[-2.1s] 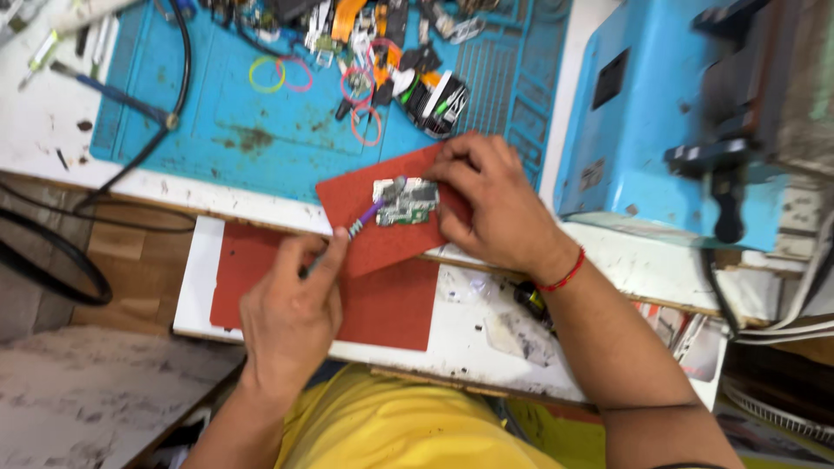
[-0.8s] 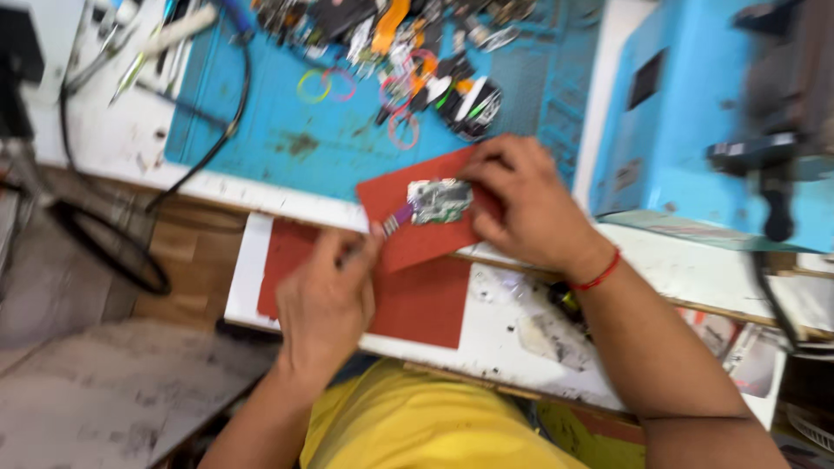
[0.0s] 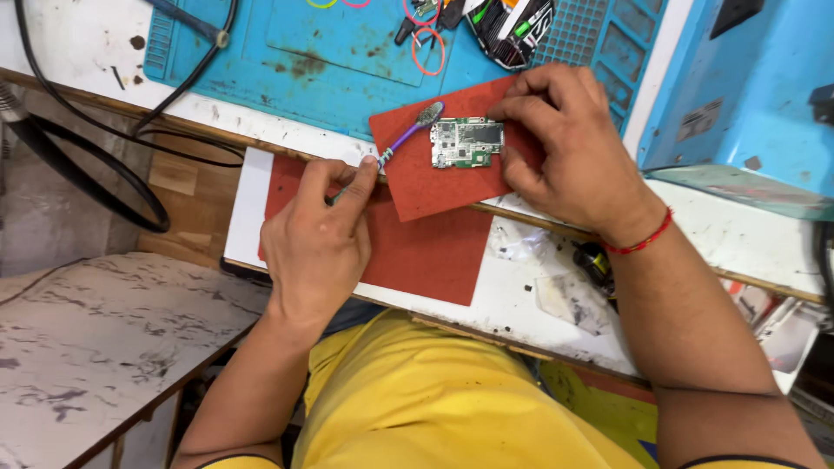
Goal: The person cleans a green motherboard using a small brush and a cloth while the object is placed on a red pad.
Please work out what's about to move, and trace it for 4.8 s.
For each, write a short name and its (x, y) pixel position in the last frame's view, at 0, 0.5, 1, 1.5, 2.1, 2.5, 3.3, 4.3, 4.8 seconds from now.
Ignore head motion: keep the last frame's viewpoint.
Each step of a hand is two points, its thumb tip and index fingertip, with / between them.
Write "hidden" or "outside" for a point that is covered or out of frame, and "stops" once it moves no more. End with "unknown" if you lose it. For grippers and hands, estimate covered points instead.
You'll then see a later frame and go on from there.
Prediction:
small purple toothbrush: (394, 147) (407, 155) (423, 194) (432, 167) (445, 156) (446, 152) (444, 183) (574, 156) (487, 140)
green motherboard: (467, 142) (463, 137) (474, 129) (479, 122) (507, 152) (494, 151) (477, 152) (485, 131) (457, 162)
small red pad: (450, 151) (450, 151) (450, 151) (450, 151) (450, 151) (450, 151) (450, 151) (450, 151) (487, 149)
left hand: (367, 215)/(393, 176) (362, 217)/(389, 177) (373, 239)/(403, 195) (389, 204)/(413, 171) (412, 198)/(424, 172) (407, 196)/(425, 167) (407, 224)/(422, 192) (502, 227)/(509, 184) (463, 185)/(454, 125)
right hand: (508, 157)/(494, 119) (507, 149)/(494, 115) (517, 143)/(509, 92) (516, 138)/(515, 95) (522, 176)/(544, 132) (510, 173)/(532, 132) (501, 176)/(520, 132) (564, 157)/(545, 127) (505, 190)/(502, 148)

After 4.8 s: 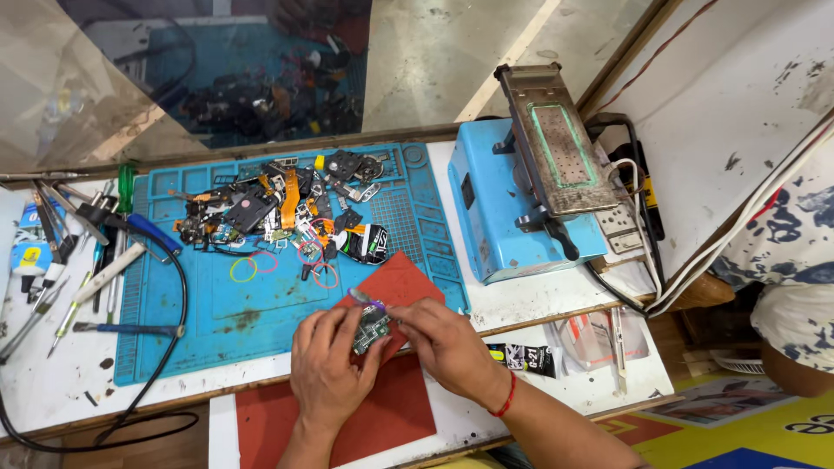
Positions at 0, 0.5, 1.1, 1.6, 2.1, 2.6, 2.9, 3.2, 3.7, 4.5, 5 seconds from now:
small purple toothbrush: (379, 307) (371, 314) (390, 322) (383, 292) (389, 295) (381, 313) (381, 301) (376, 293) (380, 301) (376, 296) (376, 306)
green motherboard: (369, 328) (361, 312) (369, 310) (362, 303) (361, 306) (365, 310) (361, 309) stops
left hand: (380, 340)/(357, 309) (373, 331)/(335, 290) (369, 330)/(343, 303) (370, 326)/(341, 303) (369, 330)/(341, 308) (370, 336)/(345, 310) (368, 334)/(339, 311) stops
right hand: (405, 330)/(390, 308) (409, 342)/(381, 319) (431, 338)/(389, 321) (417, 320)/(388, 297) (423, 323)/(393, 299) (417, 339)/(386, 312) (422, 336)/(385, 311) (410, 324)/(380, 299) (420, 324)/(385, 304) (412, 321)/(380, 302) (422, 330)/(380, 310)

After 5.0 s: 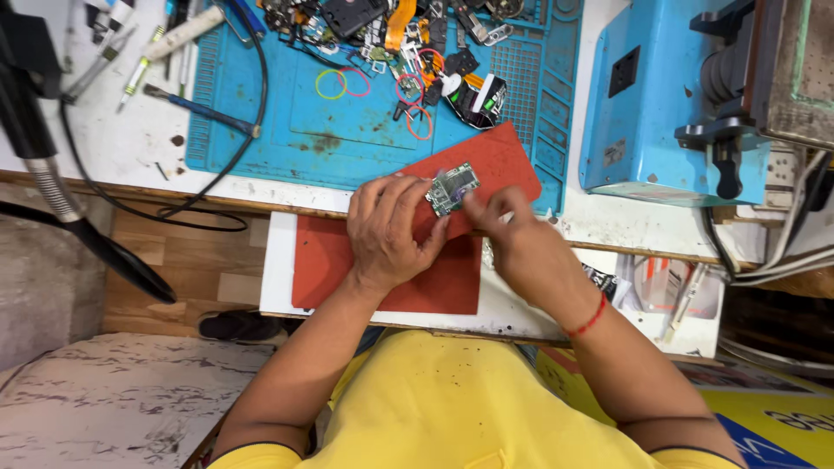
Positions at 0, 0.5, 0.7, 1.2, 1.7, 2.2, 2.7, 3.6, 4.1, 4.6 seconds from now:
small purple toothbrush: (463, 194) (459, 212) (467, 193) (448, 186) (476, 191) (467, 186) (473, 218) (465, 207) (462, 222) (461, 215)
right hand: (503, 240)/(468, 201) (506, 250)/(467, 216) (502, 238)/(474, 201) (473, 243)/(454, 198) (506, 237)/(484, 202) (489, 231)/(471, 193) (506, 252)/(479, 218) (504, 246)/(476, 213) (498, 248)/(463, 212) (491, 247)/(463, 211)

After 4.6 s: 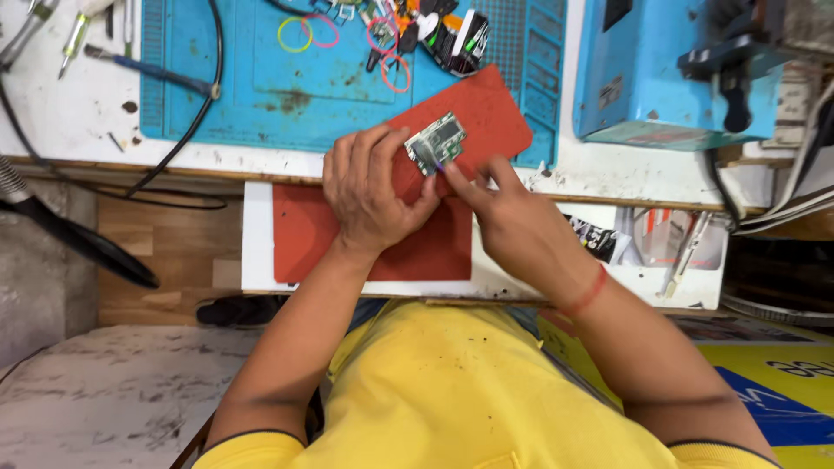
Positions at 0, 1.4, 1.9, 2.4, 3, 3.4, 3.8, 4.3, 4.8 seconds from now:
small purple toothbrush: (440, 165) (440, 158) (450, 166) (449, 171) (449, 173) (450, 179) (442, 152) (436, 151) (476, 122)
green motherboard: (435, 143) (442, 114) (447, 132) (440, 132) (441, 137) (439, 138) (438, 136) (436, 134) (445, 139)
left hand: (433, 170)/(404, 123) (431, 155)/(406, 108) (436, 165)/(407, 95) (436, 166)/(407, 107) (434, 172)/(409, 109) (438, 170)/(410, 107) (441, 172)/(410, 112) (436, 169)/(405, 110) (448, 172)/(422, 128)
right hand: (475, 200)/(442, 161) (506, 207)/(460, 161) (503, 198)/(457, 157) (500, 203)/(465, 166) (502, 203)/(458, 163) (508, 212)/(458, 170) (488, 198)/(455, 156) (488, 199)/(443, 148) (503, 169)/(476, 124)

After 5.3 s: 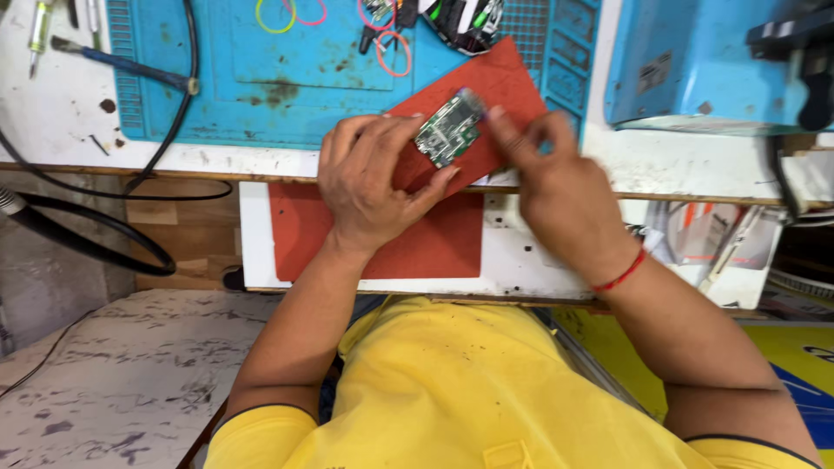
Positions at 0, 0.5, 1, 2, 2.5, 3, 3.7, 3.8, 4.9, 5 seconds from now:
small purple toothbrush: (483, 111) (487, 116) (485, 116) (462, 154) (457, 140) (482, 134) (473, 130) (470, 111) (444, 167) (462, 135)
left hand: (451, 166)/(421, 120) (455, 164)/(422, 122) (456, 163)/(426, 115) (454, 153)/(420, 96) (454, 160)/(422, 124) (452, 154)/(417, 120) (455, 155)/(417, 121) (453, 161)/(413, 128) (446, 169)/(415, 124) (448, 178)/(415, 134)
right hand: (527, 177)/(488, 121) (538, 179)/(496, 116) (534, 187)/(497, 117) (520, 190)/(467, 142) (505, 183)/(465, 133) (529, 191)/(491, 140) (524, 183)/(486, 129) (523, 175)/(485, 121) (509, 205)/(453, 165) (512, 186)/(471, 142)

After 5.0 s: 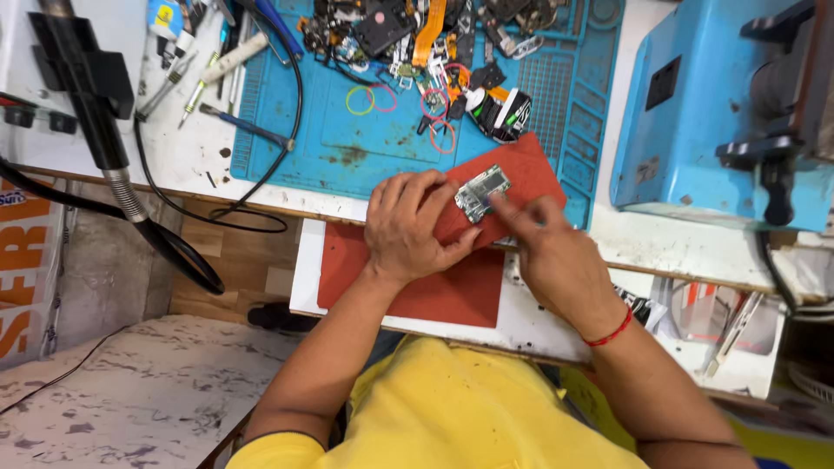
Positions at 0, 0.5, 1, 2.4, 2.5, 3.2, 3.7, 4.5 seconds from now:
small purple toothbrush: (486, 198) (482, 198) (487, 216) (478, 205) (491, 194) (490, 197) (498, 195) (504, 174)
green motherboard: (481, 193) (480, 189) (481, 210) (480, 187) (481, 189) (479, 192) (490, 185) (487, 178)
crumpled black glue tube: (502, 113) (502, 113) (502, 113) (502, 113) (502, 113) (508, 118) (480, 46) (480, 46)
left hand: (472, 229)/(450, 191) (470, 222)/(448, 184) (475, 219)/(454, 182) (465, 216)/(448, 181) (466, 218)/(449, 182) (468, 135)/(493, 104) (478, 221)/(480, 170) (475, 211)/(461, 169)
right hand: (525, 244)/(493, 204) (520, 242)/(491, 197) (526, 242)/(483, 190) (524, 244)/(485, 205) (530, 231)/(501, 189) (521, 239)/(496, 198) (535, 242)/(503, 195) (540, 230)/(505, 180)

